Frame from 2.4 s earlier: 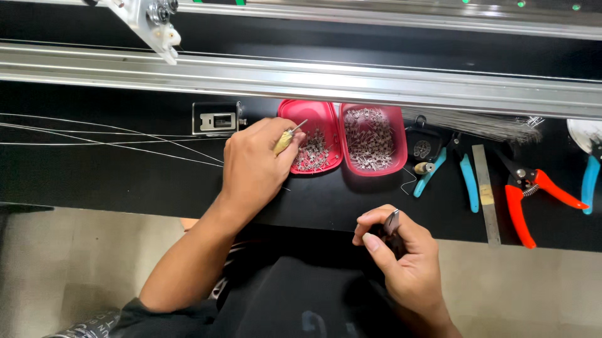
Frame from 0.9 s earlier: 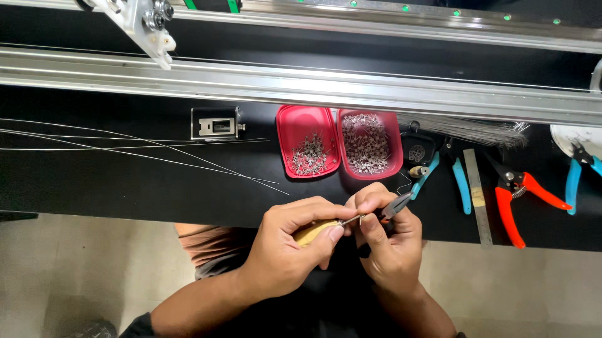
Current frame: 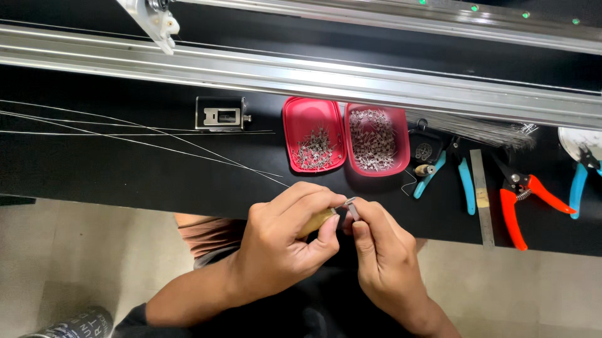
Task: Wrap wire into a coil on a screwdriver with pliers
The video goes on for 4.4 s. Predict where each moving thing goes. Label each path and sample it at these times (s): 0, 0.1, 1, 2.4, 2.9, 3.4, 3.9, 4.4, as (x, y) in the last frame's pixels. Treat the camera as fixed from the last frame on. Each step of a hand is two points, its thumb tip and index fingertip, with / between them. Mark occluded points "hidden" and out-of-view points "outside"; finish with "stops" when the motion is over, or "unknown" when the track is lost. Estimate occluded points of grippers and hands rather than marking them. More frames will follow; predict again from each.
yellow-handled screwdriver: (323, 217) (323, 216) (324, 201) (324, 217) (323, 208) (322, 137) (323, 133) (329, 206)
dark flat-nose pliers: (357, 217) (357, 217) (359, 216) (351, 218) (362, 214) (389, 218) (388, 215) (411, 217)
left hand: (329, 213)/(339, 200) (330, 214)/(338, 201) (328, 209)/(339, 192) (335, 218)/(342, 206) (337, 212)/(346, 201) (325, 148)/(333, 130) (338, 137)/(331, 143) (362, 203)/(363, 207)
right hand: (359, 225)/(345, 207) (358, 224)/(345, 207) (363, 224)/(342, 216) (354, 226)/(343, 228) (369, 217)/(353, 228) (396, 223)/(369, 223) (388, 221)/(372, 222) (373, 210)/(376, 207)

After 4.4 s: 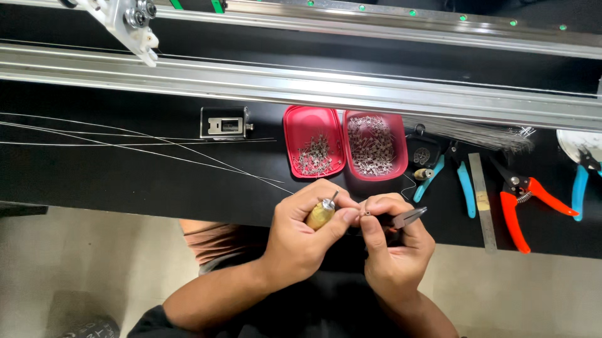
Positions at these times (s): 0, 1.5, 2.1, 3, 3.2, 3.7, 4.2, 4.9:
yellow-handled screwdriver: (323, 211) (322, 226) (317, 221) (327, 223) (325, 223) (324, 220) (314, 144) (318, 142)
dark flat-nose pliers: (403, 221) (353, 222) (345, 223) (352, 224) (351, 224) (354, 221) (376, 227) (370, 231)
small wire coil: (365, 213) (347, 212) (337, 212) (345, 218) (344, 218) (348, 214) hidden hidden
left hand: (355, 208)/(356, 212) (328, 220)/(341, 206) (328, 218)/(335, 207) (340, 224)/(346, 212) (337, 224)/(345, 213) (336, 224)/(345, 211) (319, 156)/(328, 134) (318, 148)/(308, 150)
right hand: (366, 215)/(369, 212) (357, 228)/(342, 226) (350, 228)/(337, 216) (359, 229)/(348, 237) (355, 230)/(350, 245) (359, 224)/(348, 240) (374, 234)/(361, 236) (361, 240)/(355, 239)

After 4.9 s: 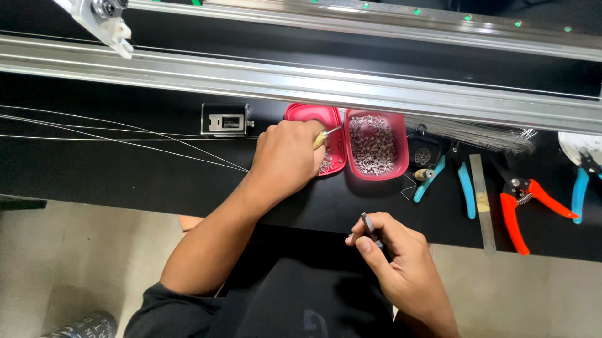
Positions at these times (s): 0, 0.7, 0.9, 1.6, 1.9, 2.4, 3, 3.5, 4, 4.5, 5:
yellow-handled screwdriver: (320, 140) (293, 133) (288, 137) (311, 206) (321, 221) (315, 218) (320, 219) stops
dark flat-nose pliers: (370, 229) (370, 230) (369, 227) (389, 204) (391, 209) (376, 208) (350, 217) (346, 224) (345, 222) (352, 222) (355, 220)
small wire coil: hidden hidden (322, 139) (357, 198) (359, 211) (344, 209) (343, 210) (338, 214) (339, 214) (345, 219) (349, 215)
left hand: (319, 145)/(310, 147) (319, 136)/(312, 139) (316, 140)/(308, 147) (340, 212)/(341, 182) (338, 222)/(355, 208) (327, 220)/(342, 203) (327, 217)/(336, 205) (328, 218)/(334, 204) (330, 220)/(341, 215) (336, 226)/(343, 214) (334, 225)/(343, 217)
right hand: (361, 238)/(355, 237) (356, 239)/(355, 236) (349, 232)/(352, 232) (360, 197)/(358, 198) (365, 208)/(360, 205) (360, 227)/(362, 189) (354, 224)/(343, 219) (351, 232)/(339, 226) (351, 228)/(342, 231) (355, 230)/(345, 234) (359, 226)/(346, 235)

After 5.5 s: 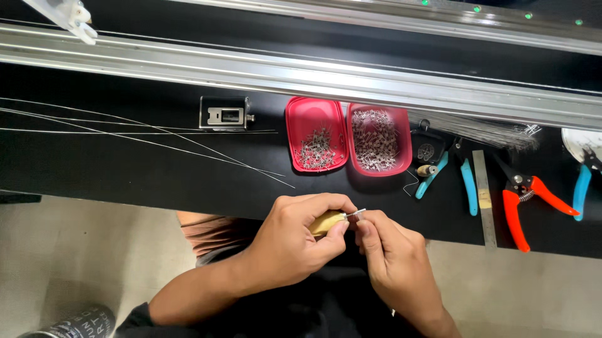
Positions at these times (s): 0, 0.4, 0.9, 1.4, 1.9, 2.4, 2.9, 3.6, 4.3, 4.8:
yellow-handled screwdriver: (331, 221) (326, 204) (298, 134) (299, 125) (308, 185) (331, 221) (328, 221) (320, 219) stops
dark flat-nose pliers: (361, 219) (401, 221) (401, 225) (390, 225) (409, 216) (425, 220) (400, 213) (354, 217) (349, 219) (350, 220)
small wire coil: hidden hidden hidden hidden (345, 180) (377, 210) (361, 213) (346, 207) (340, 209) (342, 213)
left hand: (342, 225)/(353, 217) (337, 210)/(352, 205) (305, 141)/(295, 137) (312, 128)/(297, 137) (335, 178)/(335, 181) (352, 225)/(366, 201) (346, 223)/(362, 210) (331, 217)/(341, 205) (332, 215)/(341, 204) (333, 221)/(340, 209)
right hand: (365, 225)/(354, 227) (379, 235)/(380, 216) (384, 236)/(378, 214) (376, 238)/(367, 218) (368, 210)/(368, 199) (382, 212)/(379, 205) (364, 214)/(369, 197) (356, 225)/(343, 211) (351, 226)/(339, 220) (354, 228)/(341, 225)

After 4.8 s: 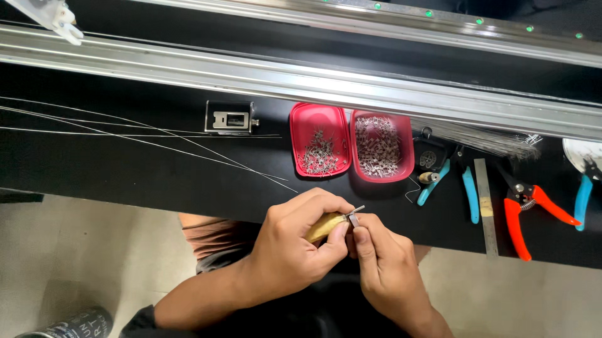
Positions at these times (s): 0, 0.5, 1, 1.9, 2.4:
yellow-handled screwdriver: (330, 223) (328, 223) (344, 189) (309, 164) (335, 227)
dark flat-nose pliers: (356, 223) (356, 221) (396, 219) (413, 217) (417, 218)
small wire coil: (349, 217) (347, 215) (365, 185) hidden hidden
small wire coil: hidden hidden hidden (346, 164) (376, 214)
left hand: (340, 224)/(348, 212) (340, 225)/(347, 213) (351, 193)/(366, 178) (337, 166)/(338, 165) (358, 237)/(368, 212)
right hand: (360, 232)/(347, 229) (361, 231)/(346, 230) (406, 224)/(380, 228) (381, 216)/(377, 224) (383, 218)/(382, 217)

